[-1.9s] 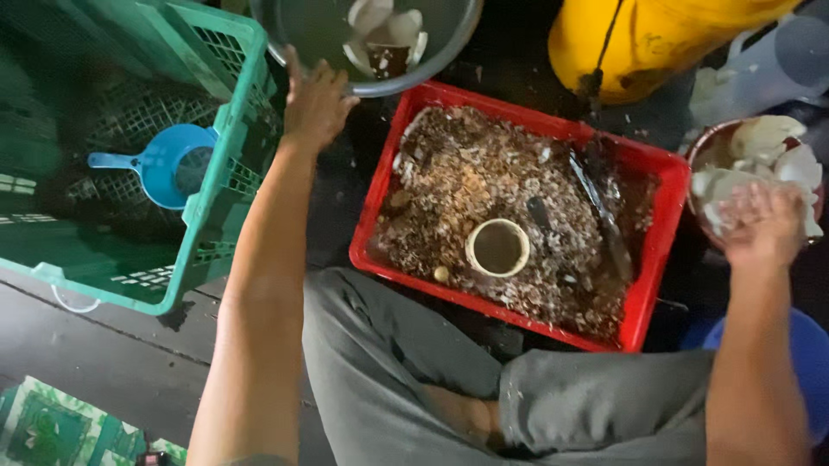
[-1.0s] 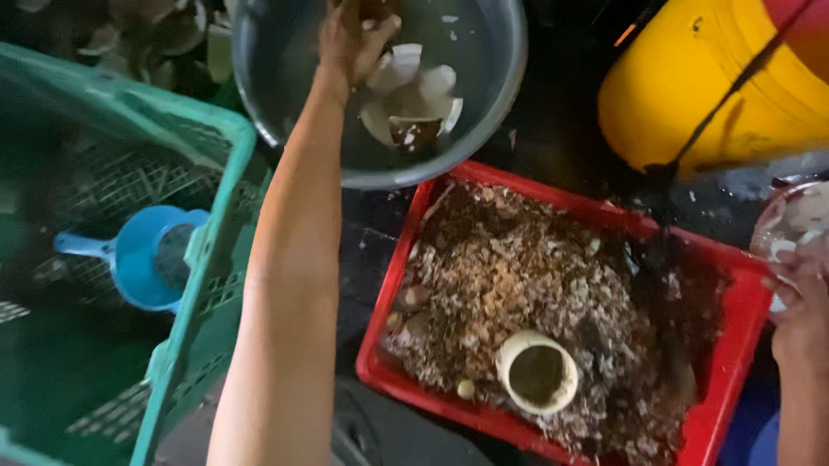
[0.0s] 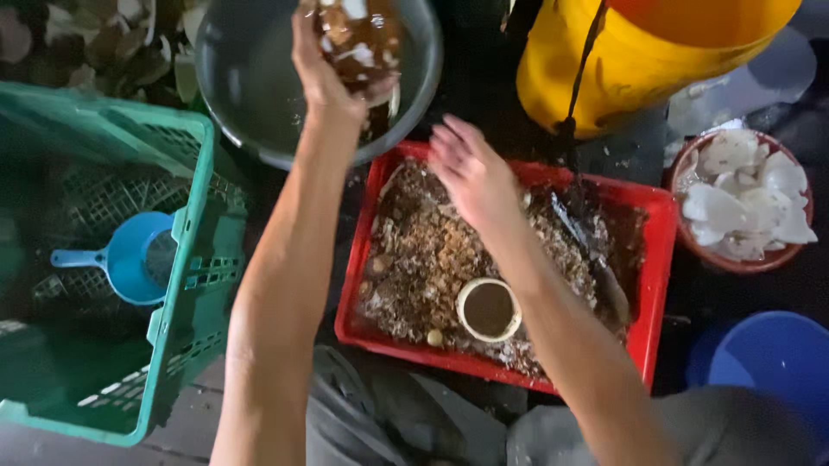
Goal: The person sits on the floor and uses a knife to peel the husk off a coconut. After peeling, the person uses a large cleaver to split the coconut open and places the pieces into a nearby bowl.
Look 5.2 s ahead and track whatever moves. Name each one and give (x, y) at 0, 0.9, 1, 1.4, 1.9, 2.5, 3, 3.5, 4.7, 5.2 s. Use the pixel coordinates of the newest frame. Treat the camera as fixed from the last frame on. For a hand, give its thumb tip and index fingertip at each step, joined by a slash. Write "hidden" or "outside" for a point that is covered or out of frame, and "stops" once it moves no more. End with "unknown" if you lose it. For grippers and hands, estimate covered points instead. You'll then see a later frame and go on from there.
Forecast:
brown coconut: (355, 39) (356, 49) (371, 64) (438, 145) (520, 326) (499, 320) (501, 322) (501, 313) (509, 318) (496, 303)
small peeling knife: (544, 290) (544, 290) (544, 290) (544, 290) (544, 290) (544, 290) (544, 290) (574, 320) (561, 314) (502, 335)
left hand: (299, 22)/(334, 25) (273, 41)/(322, 12) (293, 48)/(350, 34) (402, 115)/(405, 112) (534, 361)/(514, 286) (515, 359)/(477, 277) (511, 371)/(483, 273) (509, 356)/(487, 254) (531, 347)/(489, 273) (526, 316)/(492, 269)
right hand: (447, 164)/(446, 124) (400, 47)/(371, 41) (417, 45)/(391, 44) (467, 173)/(484, 108) (608, 327)/(607, 307) (567, 353)/(588, 341) (563, 338)/(579, 318) (559, 326)/(574, 284) (563, 318)/(552, 307) (510, 329)/(510, 318)

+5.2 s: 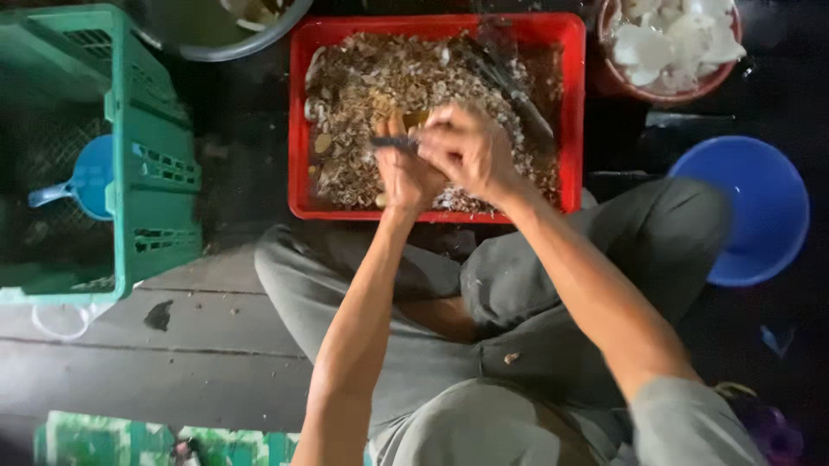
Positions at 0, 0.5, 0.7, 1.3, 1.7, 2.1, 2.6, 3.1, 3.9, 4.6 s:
brown coconut: (414, 140) (420, 134) (421, 143) (430, 142) (424, 151) (429, 148) (420, 151) (415, 151) (435, 147) (430, 153)
small peeling knife: (404, 144) (405, 130) (401, 148) (430, 111) (431, 126) (457, 128) hidden hidden (462, 116) (469, 130)
left hand: (445, 147)/(402, 106) (450, 148)/(413, 111) (452, 151)/(416, 111) (455, 160)/(395, 111) (453, 164)/(391, 112) (454, 171)/(387, 103) (456, 163)/(423, 126) (447, 159)/(416, 124) (464, 179)/(411, 99) (445, 173)/(401, 112)
right hand: (419, 147)/(420, 141) (422, 145)/(420, 141) (427, 141)/(426, 136) (429, 136)/(429, 133) (443, 142)/(440, 132) (469, 136)/(460, 134) (411, 129)/(412, 126) (425, 136)/(426, 132) (464, 128)/(458, 130) (444, 144)/(439, 147)

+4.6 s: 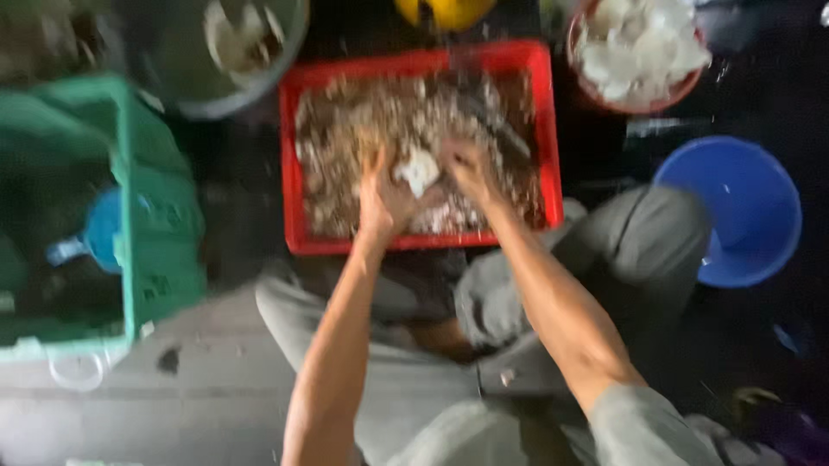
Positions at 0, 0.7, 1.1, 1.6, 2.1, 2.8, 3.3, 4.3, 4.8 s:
brown coconut: (414, 170) (419, 153) (412, 165) (405, 164) (401, 173) (397, 165) (391, 166) (410, 163) (412, 154)
small peeling knife: (447, 145) (428, 133) (459, 144) (453, 142) (371, 165) (397, 134) (400, 142) (438, 134) (393, 130)
left hand: (431, 187)/(383, 133) (442, 183)/(393, 122) (435, 200)/(365, 117) (436, 185)/(371, 130) (432, 172)/(414, 142) (423, 169)/(396, 140) (417, 174)/(382, 135) (443, 178)/(377, 134) (434, 165)/(377, 139)
right hand: (428, 159)/(424, 162) (436, 150)/(434, 143) (462, 149)/(456, 146) (463, 143)/(459, 143) (395, 149)/(405, 154) (403, 145)/(403, 147) (418, 154)/(416, 142) (439, 144)/(440, 142) (408, 151)/(417, 160)

